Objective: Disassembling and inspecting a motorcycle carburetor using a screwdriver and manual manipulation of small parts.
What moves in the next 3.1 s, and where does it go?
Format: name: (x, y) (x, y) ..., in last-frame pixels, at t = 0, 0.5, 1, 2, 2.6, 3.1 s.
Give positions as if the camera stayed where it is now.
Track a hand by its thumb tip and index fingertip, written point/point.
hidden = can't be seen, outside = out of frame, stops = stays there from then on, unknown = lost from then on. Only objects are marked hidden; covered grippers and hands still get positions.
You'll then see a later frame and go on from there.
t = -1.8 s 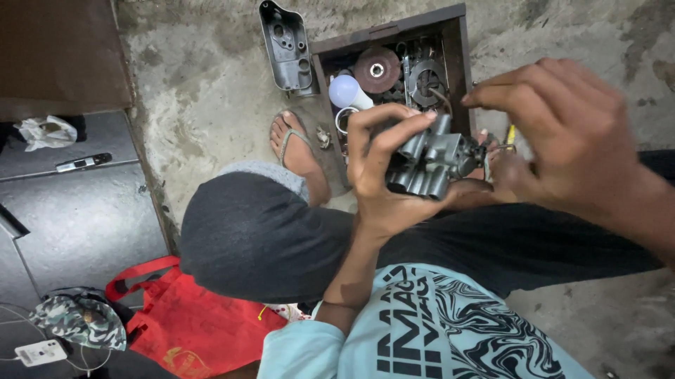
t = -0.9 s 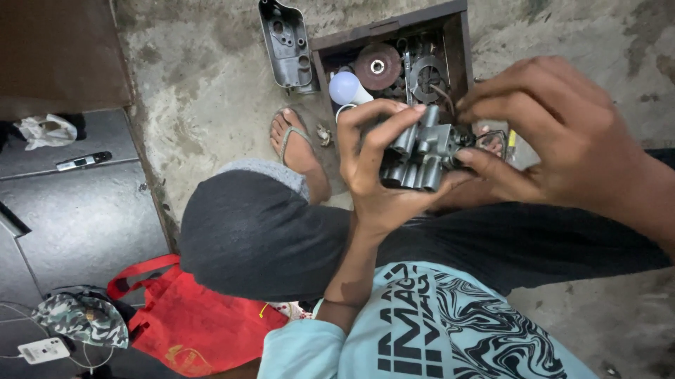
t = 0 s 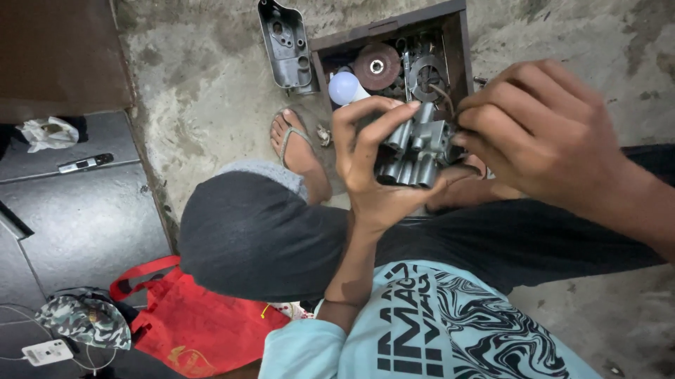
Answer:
grey metal carburetor body: (418, 147) (408, 139) (427, 141) (406, 116) (434, 75) (436, 83)
yellow-handled screwdriver: (516, 131) (516, 131) (516, 136) outside outside outside
left hand: (460, 163)/(413, 105) (465, 168)/(396, 96) (467, 173)/(411, 94) (437, 138)/(384, 81) (464, 80)/(420, 55) (467, 90)/(421, 58)
right hand: (460, 130)/(475, 120) (546, 139)/(567, 129) (502, 146)/(517, 148) outside outside outside

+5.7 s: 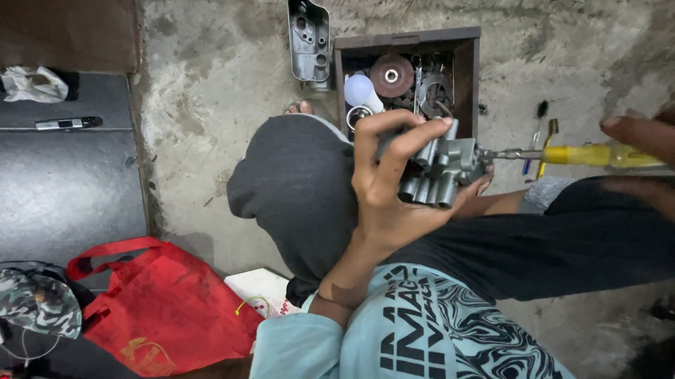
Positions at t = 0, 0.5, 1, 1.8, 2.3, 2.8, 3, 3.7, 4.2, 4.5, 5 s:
grey metal carburetor body: (443, 166) (398, 188) (371, 190) (365, 189) (369, 186) (367, 189) (367, 189) (376, 197) (384, 201) (376, 206) (374, 218)
yellow-handled screwdriver: (596, 157) (508, 152) (460, 179) (463, 192) (463, 187) (461, 179) (457, 188) (469, 191) (464, 188) (451, 206) (449, 206)
left hand: (479, 171)/(444, 123) (423, 199)/(401, 145) (396, 201)/(376, 156) (384, 216)/(383, 144) (382, 204)/(384, 141) (379, 206)/(382, 139) (380, 204)/(382, 139) (386, 215)/(395, 152) (393, 224)/(403, 153) (388, 228)/(396, 159) (389, 242)/(395, 174)
right hand: (623, 183)/(610, 123) (544, 153)/(520, 137) (502, 189)/(475, 164) (493, 202)/(478, 181) (487, 203)/(467, 154) (489, 190)/(464, 154) (480, 202)/(475, 168) (481, 212)/(474, 170) (481, 212)/(470, 168) (463, 225)/(460, 192) (471, 211)/(457, 187)

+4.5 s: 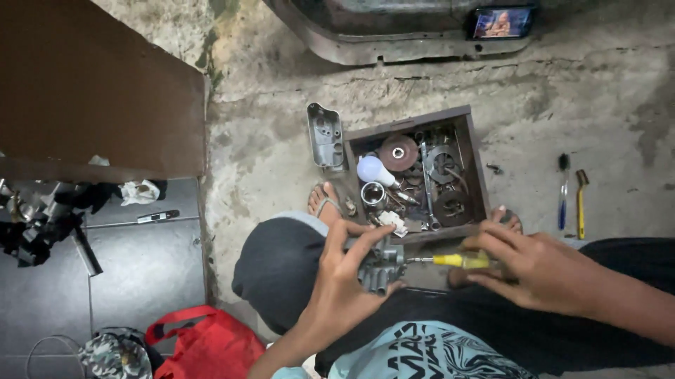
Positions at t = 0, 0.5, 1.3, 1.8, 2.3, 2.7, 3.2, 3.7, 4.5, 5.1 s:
left hand: (396, 285)/(391, 226) (402, 299)/(398, 237) (396, 293)/(394, 236) (394, 284)/(384, 229) (395, 287)/(388, 229) (398, 286)/(389, 228) (396, 286)/(386, 227) (396, 285)/(385, 229) (397, 284)/(387, 229) (390, 286)/(385, 231)
right hand: (480, 279)/(470, 248) (484, 264)/(465, 243) (487, 271)/(466, 248) (473, 289)/(468, 269) (479, 267)/(455, 245) (473, 290)/(465, 251) (478, 268)/(449, 244) (478, 260)/(456, 245) (479, 276)/(466, 256) (461, 281)/(448, 260)

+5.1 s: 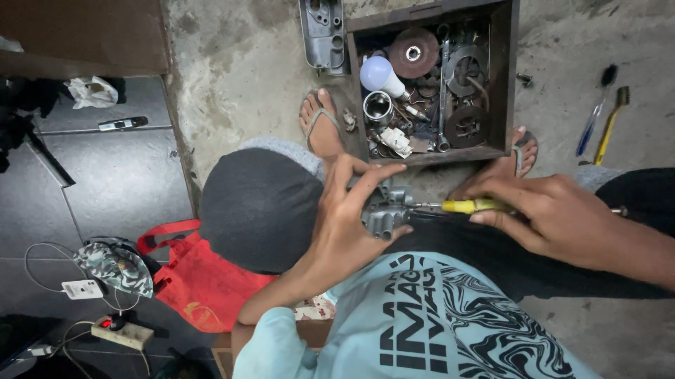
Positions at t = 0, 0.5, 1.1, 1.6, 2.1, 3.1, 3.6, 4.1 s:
grey metal carburetor body: (386, 208) (382, 217) (380, 220) (388, 224) (391, 237) (392, 208) stops
yellow-handled screwdriver: (478, 206) (464, 220) (459, 228) (503, 218) (512, 223) (502, 206) (497, 207) (493, 206)
left hand: (402, 227)/(403, 165) (391, 232)/(398, 182) (387, 237)/(395, 190) (422, 240)/(397, 182) (428, 254)/(401, 201) (417, 228)/(407, 159) (412, 224)/(417, 159) (409, 221)/(415, 160)
right hand: (483, 221)/(471, 196) (473, 229)/(458, 218) (472, 230)/(453, 229) (518, 223)/(494, 220) (530, 241)/(501, 220) (525, 228)/(513, 203) (514, 225)/(505, 204) (509, 223)/(494, 196)

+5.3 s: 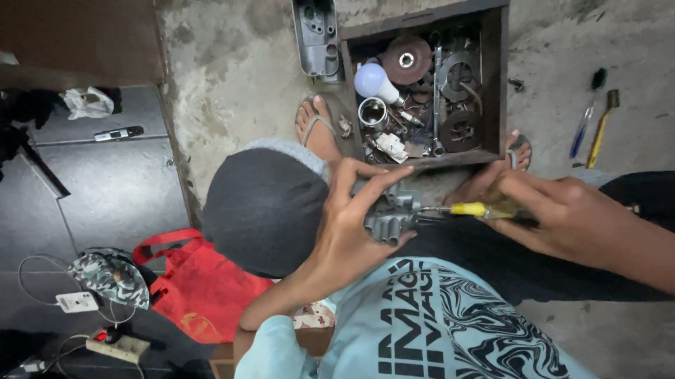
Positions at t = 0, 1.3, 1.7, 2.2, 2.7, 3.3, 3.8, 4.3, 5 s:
grey metal carburetor body: (392, 214) (379, 216) (377, 220) stops
yellow-handled screwdriver: (485, 211) (457, 213) (454, 216) (446, 215) (443, 213) (446, 210) (455, 215) (457, 215) (464, 220)
left hand: (405, 233)/(410, 167) (391, 244)/(393, 181) (387, 240)/(390, 183) (386, 251)/(383, 187) (380, 239)/(379, 182) (380, 238)/(383, 182) (386, 245)/(384, 182) (390, 246)/(386, 183) (396, 252)/(388, 184)
right hand: (505, 225)/(499, 201) (455, 209)/(469, 199) (457, 202)/(470, 204) (440, 210)/(451, 195) (433, 213)/(447, 197) (436, 208)/(457, 198) (459, 199)/(468, 200) (458, 199)/(479, 207) (458, 215)/(476, 208)

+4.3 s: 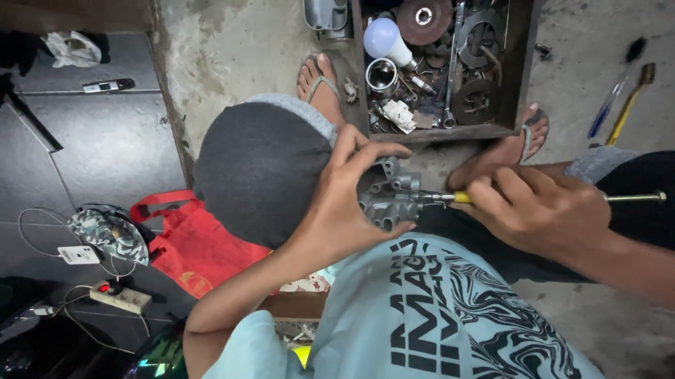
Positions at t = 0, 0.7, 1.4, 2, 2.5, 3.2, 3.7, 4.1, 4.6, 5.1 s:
grey metal carburetor body: (389, 195) (390, 197) (395, 202) (395, 206) (392, 208) (390, 212) (396, 198) stops
yellow-handled screwdriver: (476, 197) (483, 203) (477, 204) (473, 212) (499, 215) (479, 229) (479, 208) (479, 196) (503, 196) (493, 197)
left hand: (404, 224)/(408, 155) (412, 232)/(412, 157) (420, 243)/(420, 162) (420, 255)/(424, 169) (415, 255)/(420, 167) (414, 257)/(423, 172) (420, 232)/(421, 157) (413, 213)/(414, 142) (408, 218)/(414, 148) (404, 217)/(411, 152)
right hand: (478, 179)/(502, 190) (478, 198)/(499, 191) (471, 207)/(482, 193) (471, 224)/(472, 197) (493, 233)/(493, 215) (485, 231)/(476, 245) (486, 215)/(477, 203) (479, 212)/(490, 193) (485, 180)/(463, 171) (453, 193)/(468, 184)

